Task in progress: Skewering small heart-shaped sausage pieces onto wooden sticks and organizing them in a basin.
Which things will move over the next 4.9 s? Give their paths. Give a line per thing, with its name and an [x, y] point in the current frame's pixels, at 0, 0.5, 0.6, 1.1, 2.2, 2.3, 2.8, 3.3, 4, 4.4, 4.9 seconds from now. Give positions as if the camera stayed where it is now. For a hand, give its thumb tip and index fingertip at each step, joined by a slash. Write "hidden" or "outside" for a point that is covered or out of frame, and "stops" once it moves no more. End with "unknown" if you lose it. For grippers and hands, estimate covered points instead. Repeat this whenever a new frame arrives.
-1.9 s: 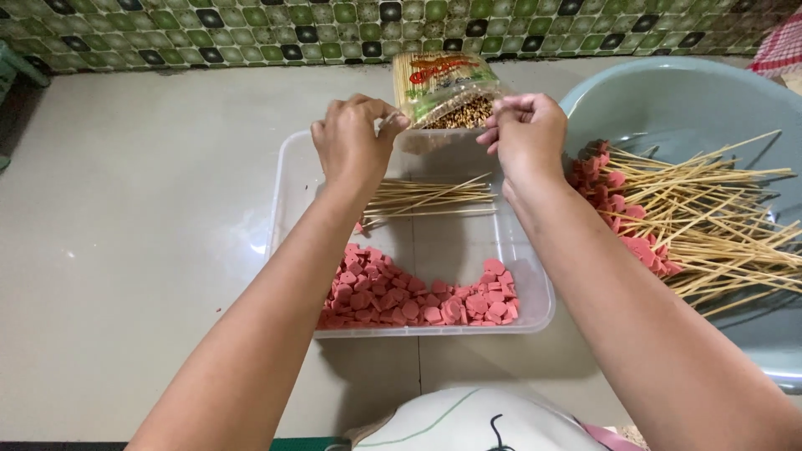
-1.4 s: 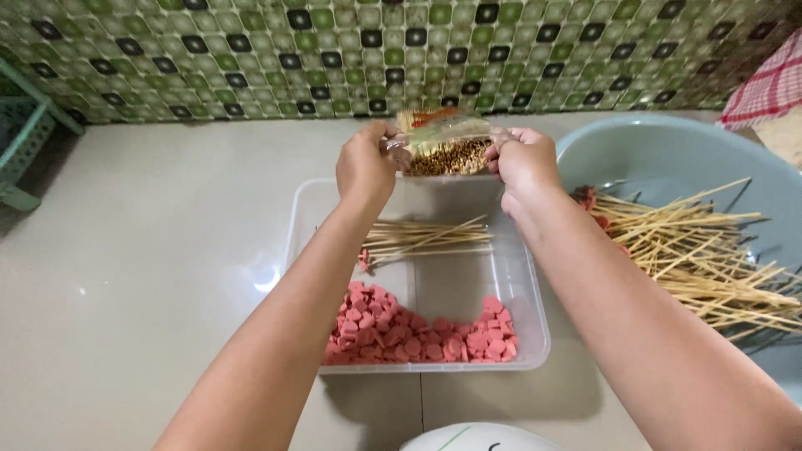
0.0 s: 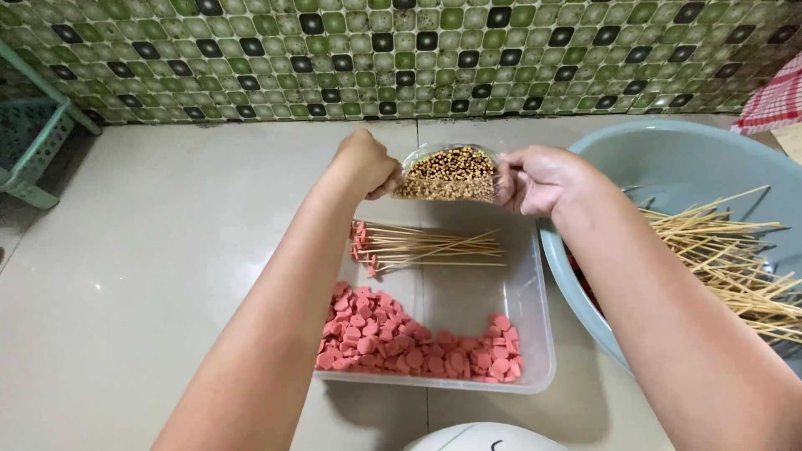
plastic pack of wooden skewers: [449, 174] [451, 175] [453, 172] [465, 128] [449, 111] stops
left hand: [394, 164]/[386, 160] [406, 218]/[427, 138] [422, 190]/[439, 131] [440, 125]/[438, 86] [427, 60]/[420, 71] [424, 74]/[416, 77] [424, 95]/[411, 90] [431, 105]/[415, 109] [463, 105]/[444, 87] [454, 108]/[434, 98] [446, 150]/[416, 139]
right hand: [502, 160]/[500, 168] [500, 184]/[501, 177] [503, 182]/[505, 174] [517, 119]/[507, 87] [493, 87]/[503, 74] [485, 88]/[499, 79] [496, 95]/[505, 103] [482, 115]/[497, 119] [478, 104]/[486, 103] [468, 119]/[485, 118] [461, 135]/[490, 142]

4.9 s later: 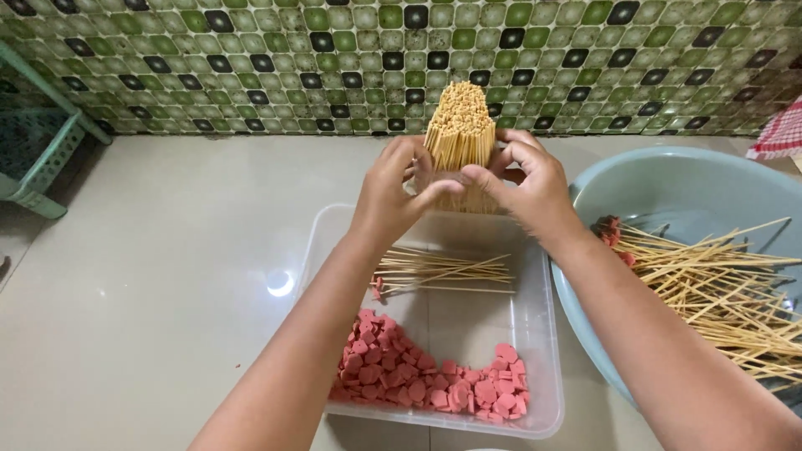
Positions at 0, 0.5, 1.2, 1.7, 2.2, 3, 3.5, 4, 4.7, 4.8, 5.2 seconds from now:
plastic pack of wooden skewers: [460, 144] [461, 146] [456, 183] [456, 181] [459, 186] stops
clear plastic container: [426, 319] [426, 319] [426, 321] [442, 304] stops
wooden skewer: hidden hidden hidden hidden hidden hidden hidden hidden [486, 263] [486, 274] [476, 276]
left hand: [454, 182]/[423, 170] [464, 200]/[431, 109] [407, 223]/[392, 218] [406, 213]/[391, 209] [405, 218]/[395, 211] [443, 203]/[428, 178] [461, 237]/[432, 246] [475, 285]/[458, 293] [466, 228]/[487, 261] [474, 228]/[489, 257] [481, 260]/[488, 267]
right hand: [469, 168]/[499, 175] [459, 208]/[478, 121] [452, 227]/[458, 159] [474, 215]/[465, 158] [491, 225]/[467, 170] [496, 213]/[501, 199] [489, 221]/[491, 218] [492, 221]/[496, 224] [474, 302]/[476, 303] [471, 316]/[473, 313] [499, 301]/[490, 305]

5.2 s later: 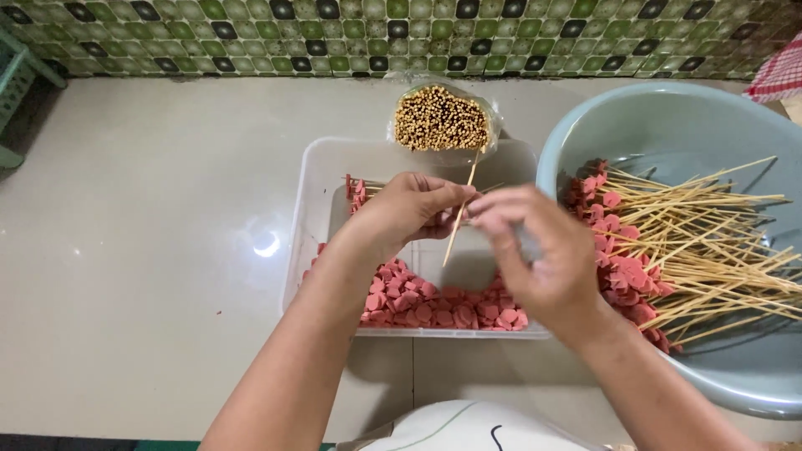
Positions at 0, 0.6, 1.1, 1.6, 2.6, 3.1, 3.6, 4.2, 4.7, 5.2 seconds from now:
wooden skewer: [461, 209] [453, 215] [447, 241] [445, 243] [445, 251] [445, 237] [443, 227] stops
left hand: [466, 191]/[473, 200] [418, 231]/[427, 233] [376, 234]/[396, 240] [343, 252]/[385, 240] [381, 266]/[381, 240] [376, 244]/[384, 227] [365, 212]/[363, 192] [360, 209]/[360, 188] [357, 212]/[369, 189] [363, 215]/[376, 187]
right hand: [483, 221]/[475, 228] [485, 216]/[456, 205] [512, 276]/[468, 236] [504, 271]/[449, 238] [483, 266]/[463, 259] [490, 259]/[462, 245] [491, 251]/[459, 234] stops

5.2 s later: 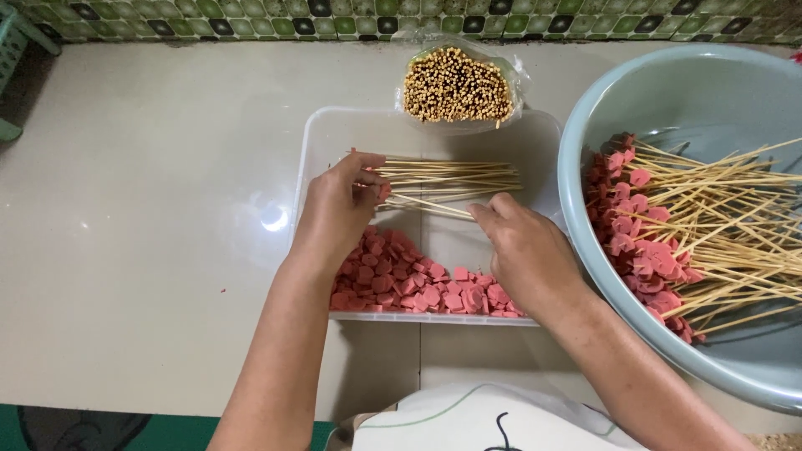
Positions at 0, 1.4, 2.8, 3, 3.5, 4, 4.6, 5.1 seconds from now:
wooden skewer: [456, 210] [448, 196] hidden hidden hidden hidden hidden hidden
wooden skewer: hidden hidden hidden hidden [470, 148] [487, 176] [497, 217] [500, 223]
left hand: [367, 195]/[382, 165] [414, 216]/[412, 209] [437, 122]/[428, 137] [445, 129]/[444, 129] [471, 171]/[485, 167] [453, 191]/[468, 194] [429, 257]/[431, 244] [421, 260]/[432, 253]
right hand: [499, 232]/[471, 216] [472, 239]/[459, 223] [476, 237]/[458, 222] [476, 235]/[457, 217] [522, 135]/[479, 132] [476, 160]/[472, 142] [473, 176]/[463, 197] [473, 182]/[492, 214]

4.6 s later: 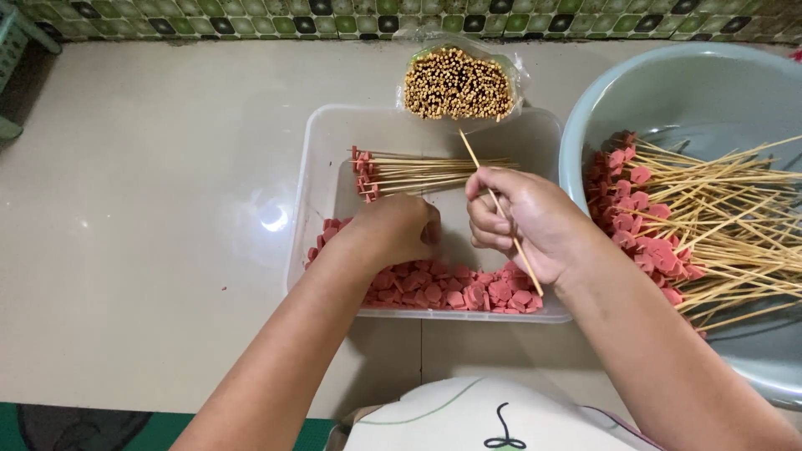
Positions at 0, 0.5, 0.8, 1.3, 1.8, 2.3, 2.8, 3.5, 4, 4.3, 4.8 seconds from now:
wooden skewer: [501, 213] [504, 218] [504, 222] [489, 219] [472, 210] [452, 201] [454, 194] stops
pink sausage piece: hidden hidden hidden hidden [406, 170] [392, 159] [391, 158] [393, 160] [395, 159] [401, 162] hidden
left hand: [433, 253]/[434, 241] [424, 256]/[435, 250] [419, 237]/[436, 231] [416, 208]/[429, 197] [406, 181]/[406, 159] [392, 167]/[387, 144] [387, 170]/[384, 141] [390, 172]/[391, 145] [389, 161]/[392, 154] [395, 165]/[396, 159] [408, 166]/[407, 154]
right hand: [477, 172]/[467, 192] [477, 177]/[497, 209] [476, 178]/[497, 213] [464, 192]/[462, 227] [472, 198]/[457, 221] [468, 215]/[449, 201] [482, 219]/[456, 197] [484, 220]/[458, 199] [484, 218]/[455, 197] stops

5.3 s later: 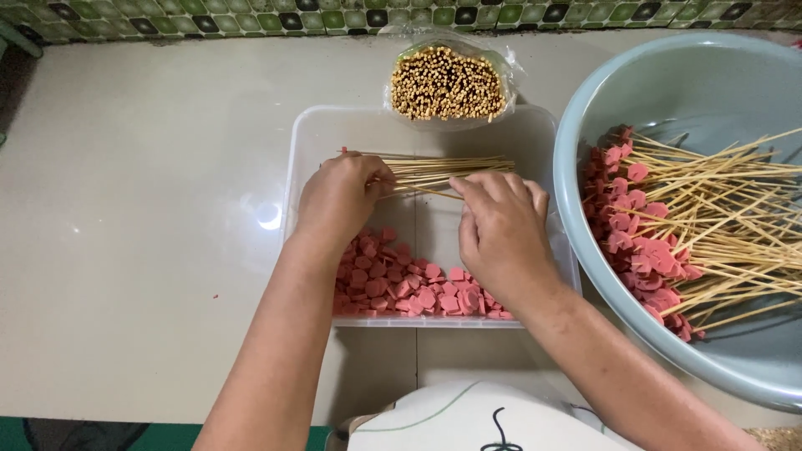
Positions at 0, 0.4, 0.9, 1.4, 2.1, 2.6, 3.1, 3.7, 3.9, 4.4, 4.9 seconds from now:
wooden skewer: [439, 193] [431, 175] hidden hidden hidden hidden hidden hidden hidden hidden hidden
wooden skewer: hidden hidden hidden hidden [463, 154] [470, 181] [475, 190] [458, 209] [455, 212] [473, 256] [446, 197]
left hand: [375, 191]/[386, 182] [365, 186]/[360, 175] [419, 161]/[404, 150] [433, 117]/[416, 118] [469, 178]/[458, 194] [493, 240]/[483, 242] [473, 215]/[477, 206] [451, 160]/[464, 155] [457, 166]/[468, 158] [427, 146]/[440, 131] [355, 150]/[373, 132]
right hand: [469, 211]/[450, 187] [461, 221]/[444, 208] [461, 224]/[448, 218] [465, 227]/[449, 222] [502, 173]/[471, 161] [474, 185]/[469, 165] [471, 205]/[463, 185] [460, 241]/[426, 234] [453, 234]/[443, 253] [455, 235]/[449, 280] [457, 207]/[439, 195]

